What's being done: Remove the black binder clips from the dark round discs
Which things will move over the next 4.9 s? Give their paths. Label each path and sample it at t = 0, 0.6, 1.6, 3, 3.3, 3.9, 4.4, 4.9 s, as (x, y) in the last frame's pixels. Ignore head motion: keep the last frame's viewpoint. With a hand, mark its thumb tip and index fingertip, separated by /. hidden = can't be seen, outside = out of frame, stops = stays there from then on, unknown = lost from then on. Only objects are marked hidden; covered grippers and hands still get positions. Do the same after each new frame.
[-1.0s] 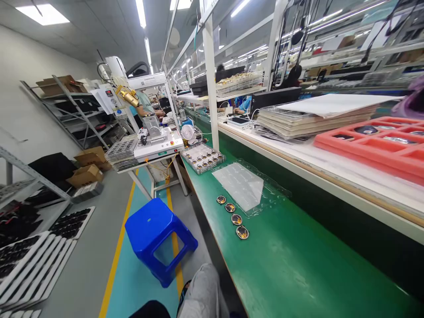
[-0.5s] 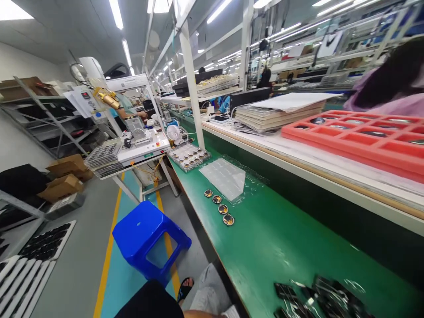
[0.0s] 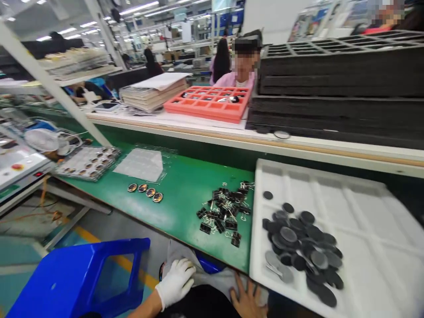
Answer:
handful of black binder clips: hidden hidden hidden outside outside outside hidden (356, 231)
left hand: (189, 281)/(196, 273) (216, 224)/(207, 202) outside outside outside outside unknown
right hand: (229, 293)/(221, 271) (232, 293)/(231, 266) outside outside outside outside unknown

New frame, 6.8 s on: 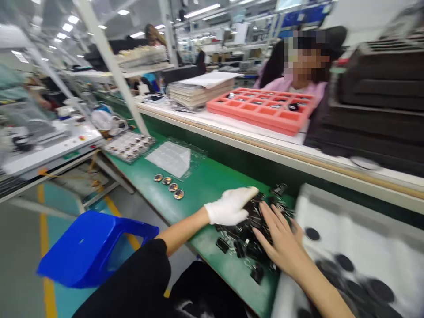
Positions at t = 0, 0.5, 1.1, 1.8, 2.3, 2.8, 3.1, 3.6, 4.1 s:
left hand: (247, 214)/(260, 191) (231, 240)/(240, 216) (233, 189)/(241, 184) (262, 188)/(265, 193) (247, 173)/(252, 175) outside outside outside outside
right hand: (260, 227)/(259, 205) (284, 185)/(285, 177) (279, 208)/(275, 202) (277, 187)/(265, 197) unknown

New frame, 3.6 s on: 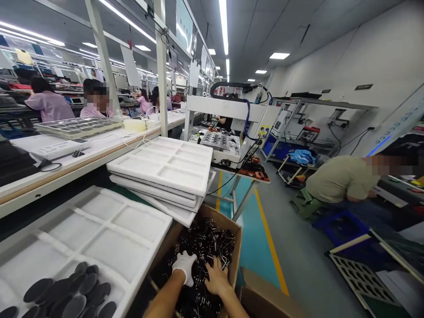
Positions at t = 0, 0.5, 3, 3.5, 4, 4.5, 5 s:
left hand: (188, 294)/(195, 262) (193, 280)/(195, 260) unknown

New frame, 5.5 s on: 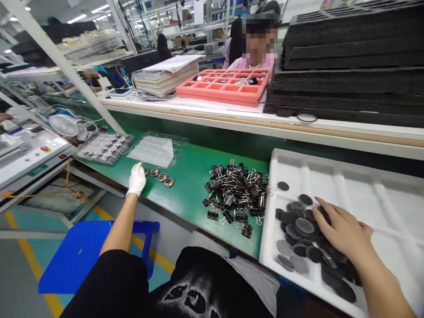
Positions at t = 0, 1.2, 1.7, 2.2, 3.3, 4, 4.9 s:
round black and gold part: (169, 182) (202, 174) (202, 176) (229, 161) (257, 189) (291, 180) hidden
round black and gold part: (146, 172) hidden hidden (184, 165) stops
dark round disc: hidden hidden hidden (277, 184) (257, 188) (290, 178) (281, 195)
black binder clip: hidden hidden hidden hidden hidden (248, 174) (262, 178)
left hand: (144, 165)/(145, 164) (210, 178)/(203, 173) (209, 178)/(201, 172) (242, 170)/(233, 155) (260, 197)/(264, 181) (254, 182)/(254, 177) (272, 185)/(253, 175)

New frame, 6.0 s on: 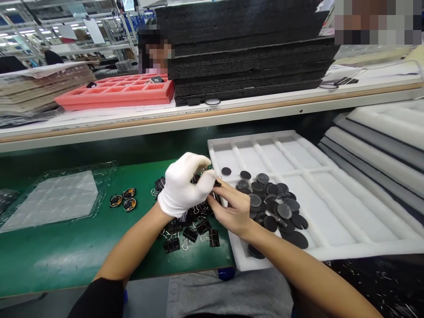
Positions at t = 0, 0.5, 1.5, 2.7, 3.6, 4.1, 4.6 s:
round black and gold part: hidden hidden hidden (159, 172) (159, 175) (157, 180) (154, 180)
dark round disc: hidden hidden hidden (159, 171) (159, 174) (157, 179) (154, 180)
black binder clip: (198, 176) (179, 166) (195, 170) (146, 181) (148, 183) stops
left hand: (209, 168)/(212, 167) (192, 152)/(179, 175) (204, 157)/(207, 166) (142, 154)/(143, 160) (144, 164)/(149, 161) stops
right hand: (210, 192)/(203, 188) (207, 190)/(204, 182) (203, 198)/(198, 193) (155, 169)/(157, 168) (159, 181)/(156, 176) (156, 185)/(153, 179) (152, 185)/(150, 179)

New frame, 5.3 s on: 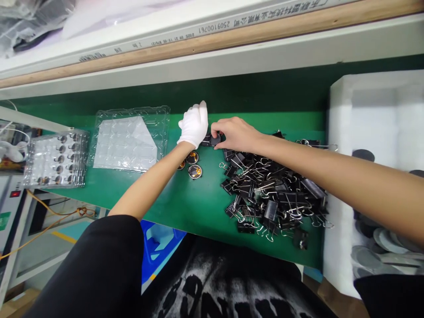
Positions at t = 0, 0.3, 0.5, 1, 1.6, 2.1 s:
round black and gold part: (216, 140) (216, 140) (217, 141) (214, 139) (185, 130) (185, 140)
dark round disc: (216, 140) (216, 139) (217, 140) (214, 137) (184, 129) (185, 139)
black binder clip: (207, 140) (207, 140) (206, 140) (203, 138) (177, 134) (180, 143)
black binder clip: hidden hidden hidden (232, 158) (215, 138) (211, 140)
left hand: (202, 112)/(206, 105) (203, 110)/(206, 106) (203, 103)/(206, 111) (208, 148)/(206, 118) (189, 138)/(181, 128) (187, 147)/(180, 137)
right hand: (217, 148)/(214, 140) (216, 147)/(217, 142) (218, 149)/(212, 150) (233, 158)/(236, 151) (208, 136)/(212, 135) (194, 115)/(197, 111)

